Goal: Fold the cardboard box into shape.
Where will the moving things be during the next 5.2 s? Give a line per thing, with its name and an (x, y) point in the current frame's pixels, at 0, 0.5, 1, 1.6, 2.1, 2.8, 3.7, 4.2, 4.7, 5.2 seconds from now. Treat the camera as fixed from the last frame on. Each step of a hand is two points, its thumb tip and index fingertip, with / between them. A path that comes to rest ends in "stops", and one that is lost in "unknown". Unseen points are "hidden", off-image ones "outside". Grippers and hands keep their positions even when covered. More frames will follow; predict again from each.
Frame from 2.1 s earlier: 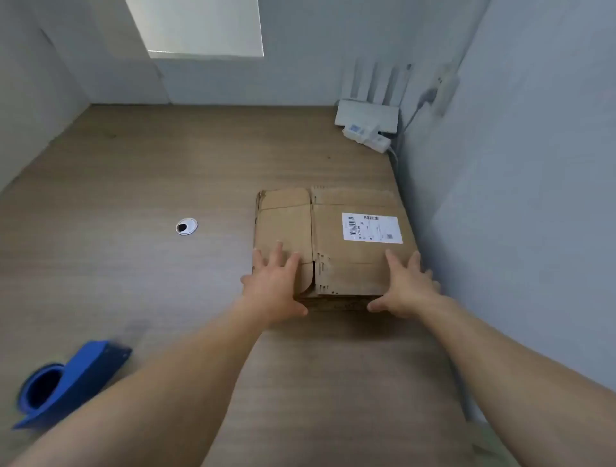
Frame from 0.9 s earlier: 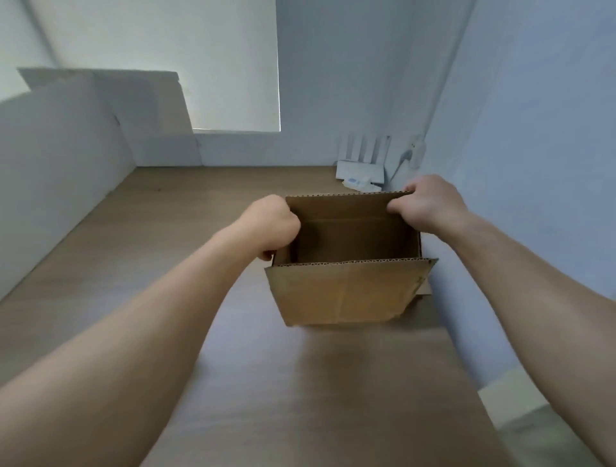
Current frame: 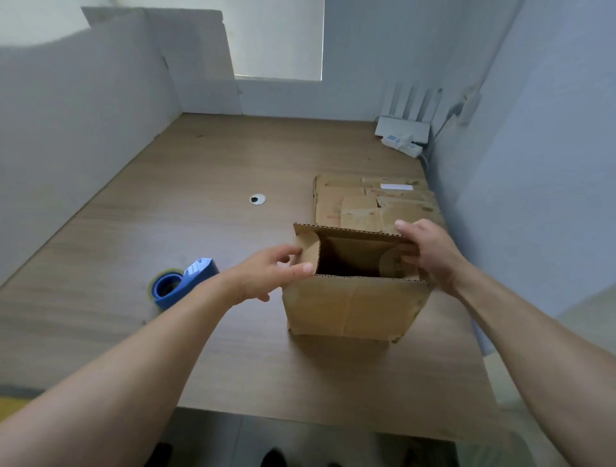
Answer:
brown cardboard box with shipping label: (354, 287) (356, 288) (354, 287) (308, 286) (302, 271) (306, 305) (284, 318) (280, 318) (282, 321) (284, 282)
left hand: (316, 266)/(305, 250) (318, 271)/(294, 253) (319, 249)/(311, 236) (257, 238)/(253, 239) (246, 240)/(250, 253) (255, 343)/(259, 302) (251, 348)/(243, 346) (246, 341)/(250, 305) (259, 322)/(253, 288) (251, 273)/(251, 271)
right hand: (394, 222)/(400, 238) (387, 250)/(394, 257) (387, 258)/(414, 250) (356, 247)/(366, 255) (345, 271)/(366, 253) (343, 351)/(357, 312) (328, 339)/(344, 313) (309, 337)/(318, 307) (318, 315)/(325, 305) (323, 265)/(327, 267)

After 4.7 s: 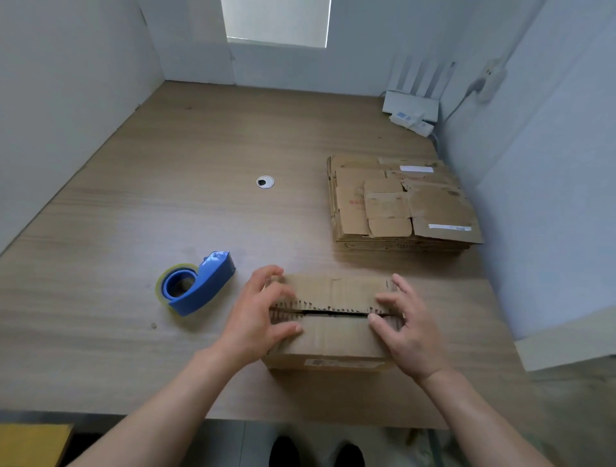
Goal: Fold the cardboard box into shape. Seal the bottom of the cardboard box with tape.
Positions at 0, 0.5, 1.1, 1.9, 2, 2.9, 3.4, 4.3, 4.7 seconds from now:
brown cardboard box with shipping label: (332, 325) (325, 279) (316, 276) (316, 277) (319, 282) (336, 284) stops
blue tape dispenser: (196, 283) (196, 283) (200, 274) (284, 210) (303, 228) (312, 254) (313, 252) (320, 244) (322, 246)
left hand: (302, 326)/(292, 288) (283, 269)/(283, 267) (223, 288)/(197, 270) (276, 239)/(276, 210) (291, 257)/(295, 226) (296, 281)/(306, 254) (303, 276)/(309, 251) (320, 237)/(307, 233) (319, 243)/(306, 237)
right hand: (370, 316)/(374, 304) (364, 259)/(369, 261) (342, 260)/(352, 239) (344, 257)/(353, 236) (346, 257)/(353, 235) (357, 257)/(362, 221) (356, 251)/(355, 256) (398, 240)/(392, 253) (400, 235)/(390, 245)

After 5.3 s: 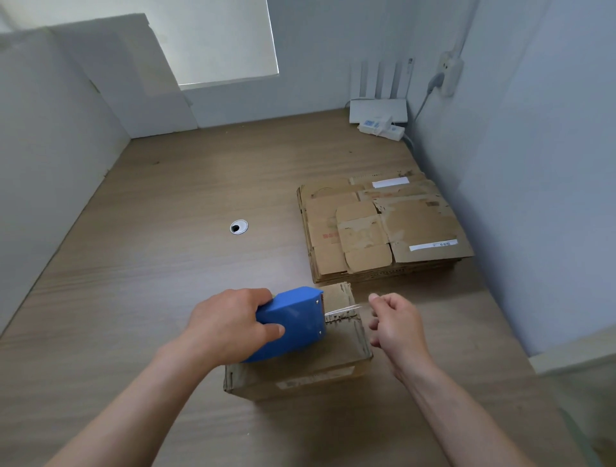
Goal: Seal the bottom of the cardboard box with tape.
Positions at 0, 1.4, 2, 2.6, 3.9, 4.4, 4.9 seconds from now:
brown cardboard box with shipping label: (303, 358) (302, 360) (301, 360) (297, 348) (304, 348) (298, 364) (286, 376)
blue tape dispenser: (282, 322) (284, 328) (236, 340) (140, 394) (189, 397) (152, 418) (153, 369)
left hand: (280, 318)/(266, 314) (280, 325)/(265, 320) (233, 337)/(223, 338) (129, 390)/(132, 394) (182, 374)/(165, 379) (145, 402)/(122, 420) (149, 378)/(135, 381)
right hand: (373, 295)/(368, 312) (356, 314)/(371, 319) (345, 306)/(337, 310) (340, 306)/(339, 314) (240, 423)/(221, 351) (203, 412)/(212, 351) (222, 402)/(229, 330)

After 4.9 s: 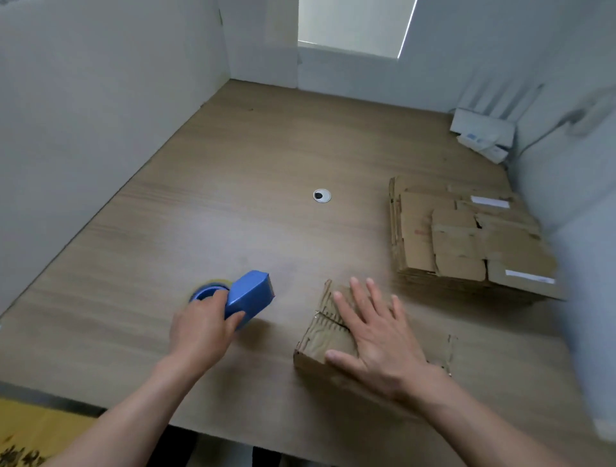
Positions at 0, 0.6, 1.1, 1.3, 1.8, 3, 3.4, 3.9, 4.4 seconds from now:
blue tape dispenser: (236, 299) (239, 307) (240, 316) (240, 316) (240, 316) (254, 275) (300, 253) (319, 235) (290, 241)
left hand: (237, 305)/(224, 304) (259, 317)/(246, 295) (328, 302)/(330, 295) (339, 284)/(338, 311) (383, 324)/(346, 282) (240, 300)/(233, 293) (274, 284)/(273, 268) (313, 239)/(281, 241) (292, 236)/(270, 244)
right hand: (325, 350)/(336, 288) (327, 339)/(348, 284) (436, 380)/(438, 332) (449, 394)/(461, 352) (412, 389)/(435, 379) (336, 290)/(337, 255) (351, 265)/(343, 240) (410, 242)/(410, 253) (402, 256)/(401, 263)

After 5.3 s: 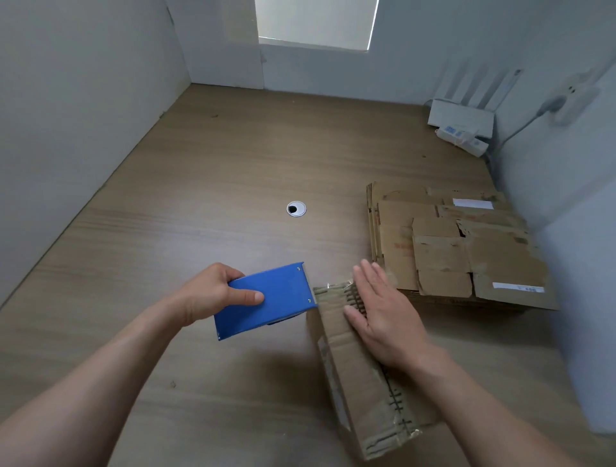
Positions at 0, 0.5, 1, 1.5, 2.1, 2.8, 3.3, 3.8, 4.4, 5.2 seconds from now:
brown cardboard box with shipping label: (368, 371) (368, 371) (364, 371) (339, 385) (340, 380) (333, 387) (329, 389) (343, 372) (352, 384) (350, 391)
blue tape dispenser: (266, 300) (231, 315) (268, 308) (218, 326) (210, 338) (210, 338) (210, 338) (210, 338) (210, 338) (217, 332)
left hand: (264, 296)/(250, 306) (230, 312)/(215, 318) (273, 297)/(253, 296) (219, 341)/(208, 337) (325, 312)/(302, 280) (335, 291)/(331, 294) (322, 434)/(285, 347) (291, 317)/(272, 287) (331, 347)/(299, 300) (223, 366)/(197, 343)
right hand: (344, 304)/(355, 263) (340, 306)/(351, 265) (336, 304)/(351, 265) (326, 315)/(356, 279) (345, 325)/(377, 290) (348, 301)/(344, 297) (371, 313)/(368, 323) (385, 428)/(433, 390) (353, 442)/(400, 382) (350, 391)/(348, 333)

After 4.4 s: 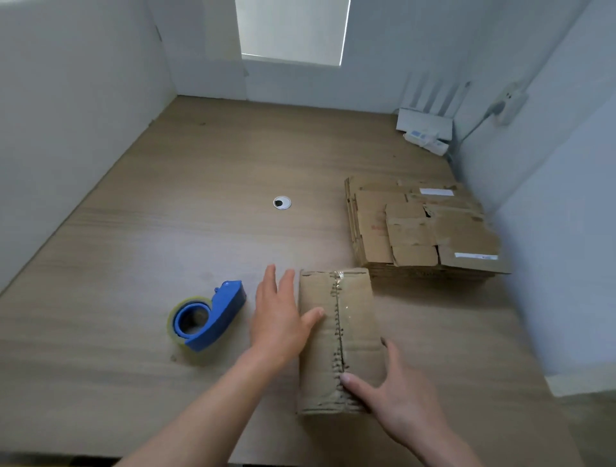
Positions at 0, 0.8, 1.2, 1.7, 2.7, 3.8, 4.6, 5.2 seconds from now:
blue tape dispenser: (207, 315) (213, 310) (221, 308) (254, 264) (263, 253) (270, 269) (246, 272) (232, 297)
left hand: (319, 302)/(289, 266) (222, 333)/(197, 315) (207, 329)/(207, 322) (223, 277)/(230, 272) (271, 238)/(230, 250) (272, 250)/(246, 261) (252, 256)/(223, 258) (230, 304)/(216, 314)
right hand: (340, 373)/(379, 330) (336, 332)/(333, 291) (335, 328)/(335, 288) (323, 270)/(328, 227) (382, 248)/(381, 259) (354, 261)/(361, 235) (336, 280)/(339, 256) (337, 280)/(338, 256)

